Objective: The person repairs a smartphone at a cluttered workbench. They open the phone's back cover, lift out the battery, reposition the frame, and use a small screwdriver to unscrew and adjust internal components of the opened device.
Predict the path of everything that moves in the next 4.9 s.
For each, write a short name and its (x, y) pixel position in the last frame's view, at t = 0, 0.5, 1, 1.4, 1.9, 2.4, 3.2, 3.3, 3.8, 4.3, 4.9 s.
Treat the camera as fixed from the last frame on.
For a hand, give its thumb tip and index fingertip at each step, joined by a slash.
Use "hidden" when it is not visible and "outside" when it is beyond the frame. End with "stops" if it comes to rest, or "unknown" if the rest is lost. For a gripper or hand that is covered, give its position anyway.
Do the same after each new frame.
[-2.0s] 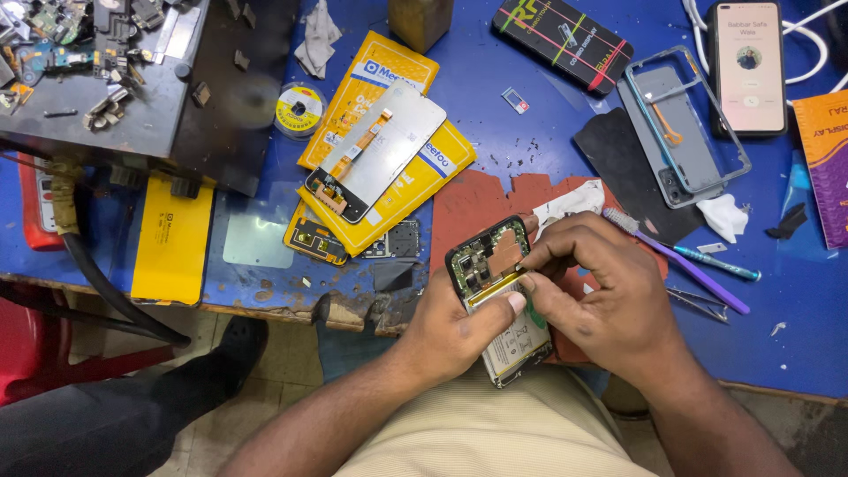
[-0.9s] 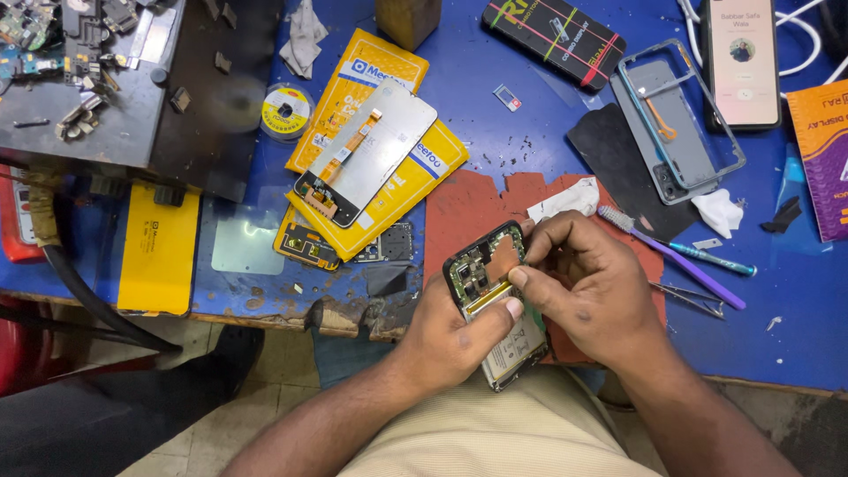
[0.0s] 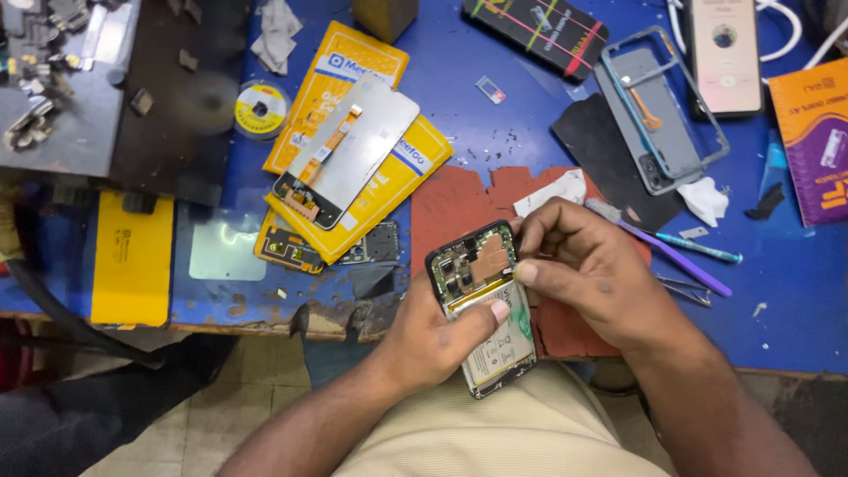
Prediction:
opened Vivo smartphone: (482, 309) (479, 308) (481, 310) (489, 308) (491, 312) (488, 304) (496, 300) (495, 298) (486, 292) (470, 286) (481, 324)
left hand: (499, 310)/(512, 263) (498, 307)/(507, 258) (500, 309)/(506, 261) (507, 310)/(518, 270) (511, 314)/(516, 294) (504, 303)/(515, 232) (511, 296)/(521, 222) (510, 296)/(522, 222) (497, 285)/(500, 207) (481, 349)/(436, 209) (472, 328)/(467, 285)
right hand: (524, 272)/(532, 254) (513, 270)/(523, 251) (516, 275)/(533, 251) (522, 278)/(536, 255) (518, 282)/(540, 257) (815, 84)/(812, 69) (825, 73)/(820, 64) (826, 70)/(820, 58) (814, 155)/(830, 144) (520, 334)/(532, 315) (537, 340)/(525, 329)

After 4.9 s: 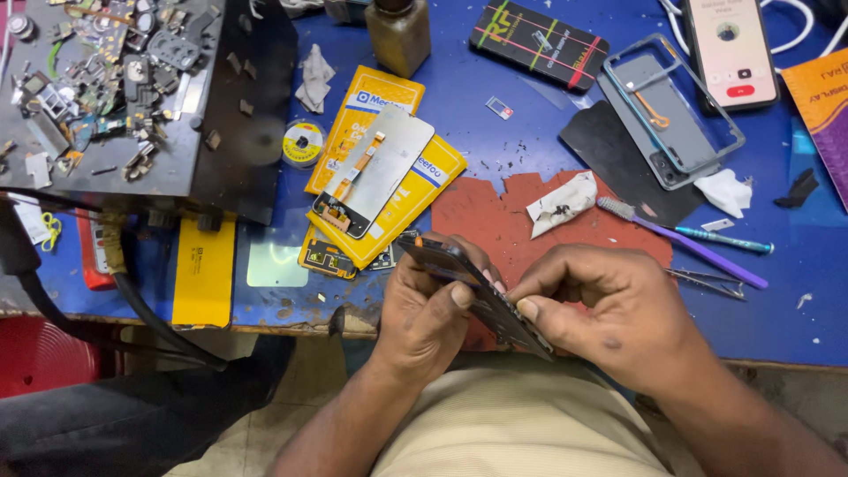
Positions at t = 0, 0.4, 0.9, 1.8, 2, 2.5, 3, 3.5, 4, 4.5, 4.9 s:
opened Vivo smartphone: (477, 294) (482, 295) (478, 298) (471, 299) (470, 299) (471, 297) (471, 295) (471, 295) (429, 262) (451, 261) (496, 225)
left hand: (463, 292)/(460, 260) (476, 295)/(469, 269) (472, 295)/(463, 265) (463, 296)/(456, 256) (463, 293)/(457, 254) (465, 290)/(457, 256) (464, 289)/(457, 255) (462, 290)/(457, 255) (433, 249)/(421, 214) (435, 241)/(434, 212) (466, 298)/(457, 243)
right hand: (531, 310)/(520, 302) (535, 321)/(528, 316) (533, 321)/(528, 318) (533, 313)/(530, 312) (530, 313)/(528, 309) (531, 309)/(533, 309) (528, 310)/(532, 306) (529, 310)/(532, 307) (518, 286)/(515, 248) (497, 301)/(492, 282) (527, 279)/(526, 262)

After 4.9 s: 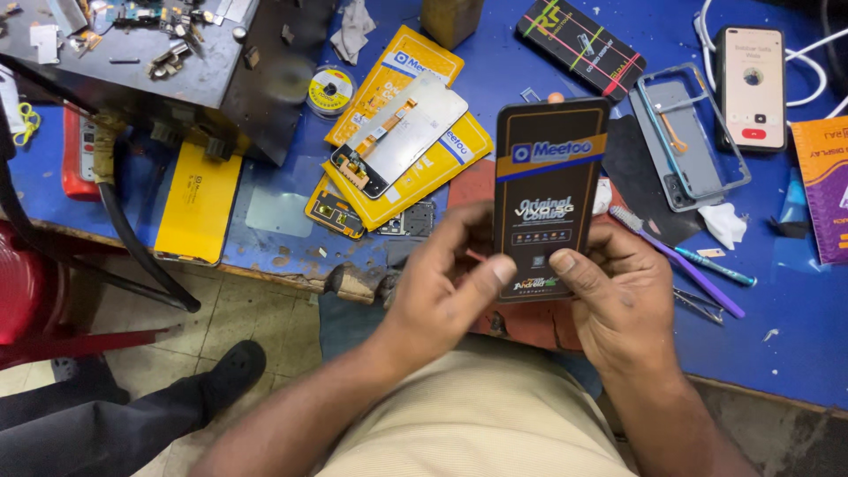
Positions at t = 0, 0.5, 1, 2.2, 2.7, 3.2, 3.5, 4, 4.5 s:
opened Vivo smartphone: (546, 199) (555, 202) (536, 218) (498, 242) (573, 180) (497, 211) (522, 228) (476, 189) (495, 210)
left hand: (508, 264)/(505, 209) (508, 289)/(511, 247) (503, 261)/(498, 223) (467, 216)/(470, 188) (526, 317)/(519, 229) (509, 245)/(512, 221) (528, 262)/(534, 235) (486, 214)/(486, 200) (506, 248)/(506, 227)
right hand: (562, 259)/(562, 243) (560, 267)/(562, 240) (541, 283)/(547, 257) (537, 291)/(531, 261) (596, 242)/(590, 206) (564, 274)/(556, 245) (569, 249)/(567, 252) (513, 296)/(535, 234) (585, 269)/(569, 241)

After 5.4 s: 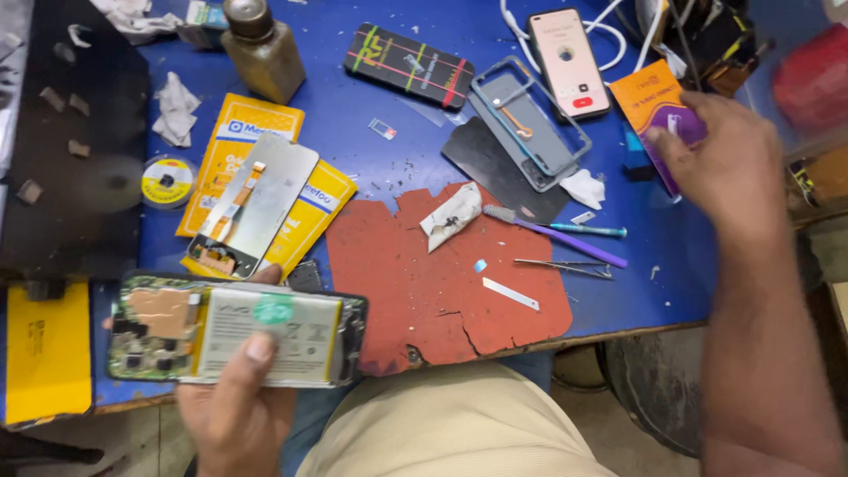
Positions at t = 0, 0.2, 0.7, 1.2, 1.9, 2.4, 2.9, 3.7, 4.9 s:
opened Vivo smartphone: (238, 331) (161, 356) (165, 374) (326, 346) (390, 304) (389, 296) (392, 297) (392, 297) (377, 304)
orange and purple display packet: (662, 126) (654, 110) (429, 301) (414, 305) stops
light blue phone mid-frame: (530, 117) (530, 117) (530, 117) (530, 117) (530, 117) (530, 117) (522, 113) (506, 135) (409, 296)
left hand: (261, 342)/(242, 278) (182, 366)/(155, 304) (182, 389)/(148, 325) (348, 360)/(345, 309) (244, 358)/(247, 308) (253, 311)/(246, 286) (208, 306)/(215, 300) (211, 302)/(216, 291) (288, 372)/(282, 354)
right hand: (648, 140)/(678, 100) (656, 148)/(680, 103) (441, 330)/(417, 294) (398, 390)/(388, 320) (437, 347)/(414, 296) (444, 317)/(428, 278) (510, 161)/(523, 116) (522, 204)/(518, 142) (404, 353)/(370, 325)

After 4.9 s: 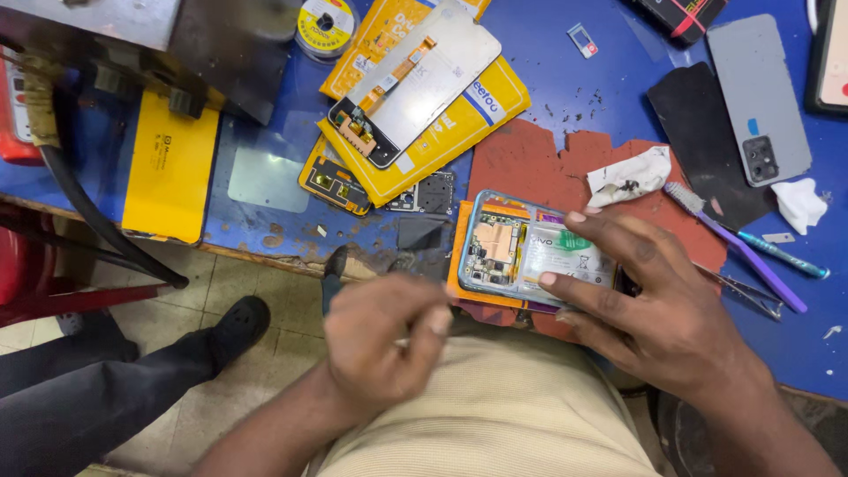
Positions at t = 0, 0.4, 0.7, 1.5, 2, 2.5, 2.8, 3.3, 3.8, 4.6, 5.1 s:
opened Vivo smartphone: (546, 254) (539, 255) (538, 257) (533, 252) stops
left hand: (450, 299)/(454, 277) (469, 330)/(483, 294) (474, 329)/(493, 298) (486, 318)/(494, 272) (488, 314)/(490, 263) (478, 315)/(497, 279) (477, 309)/(493, 261) (475, 317)/(492, 257) (473, 322)/(501, 277) (473, 317)/(493, 259) (473, 316)/(491, 255)
right hand: (562, 324)/(548, 280) (559, 318)/(536, 283) (558, 318)/(537, 287) (557, 321)/(537, 282) (560, 317)/(533, 277) (560, 312)/(530, 273) stops

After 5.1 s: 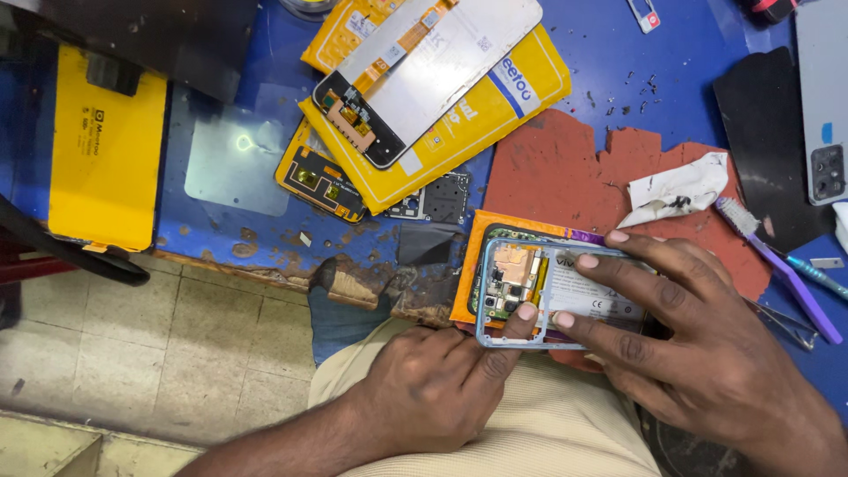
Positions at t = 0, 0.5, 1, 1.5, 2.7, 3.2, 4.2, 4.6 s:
light blue phone mid-frame: (566, 295) (568, 293) (652, 322) (687, 341) (610, 329) (602, 318) (596, 292) (597, 304)
black motherboard cover with graphite sheet: (437, 203) (437, 203) (437, 203) (437, 203) hidden (364, 167) (432, 257) (441, 231)
silver-backed phone display with flex cable: (427, 77) (427, 77) (427, 77) (427, 77) (443, 31) outside stops
yellow Meetoo packet: (449, 121) (449, 121) (449, 121) (449, 121) (484, 109) (251, 75) stops
left hand: (490, 369)/(520, 304) (491, 375)/(521, 304) (523, 391)/(569, 370) unknown
right hand: (598, 369)/(564, 321) (597, 369)/(566, 325) (654, 378)/(684, 339) (679, 412)/(740, 356) (608, 386)/(701, 324) (603, 382)/(695, 304) (619, 303)/(669, 236) (604, 352)/(691, 281)

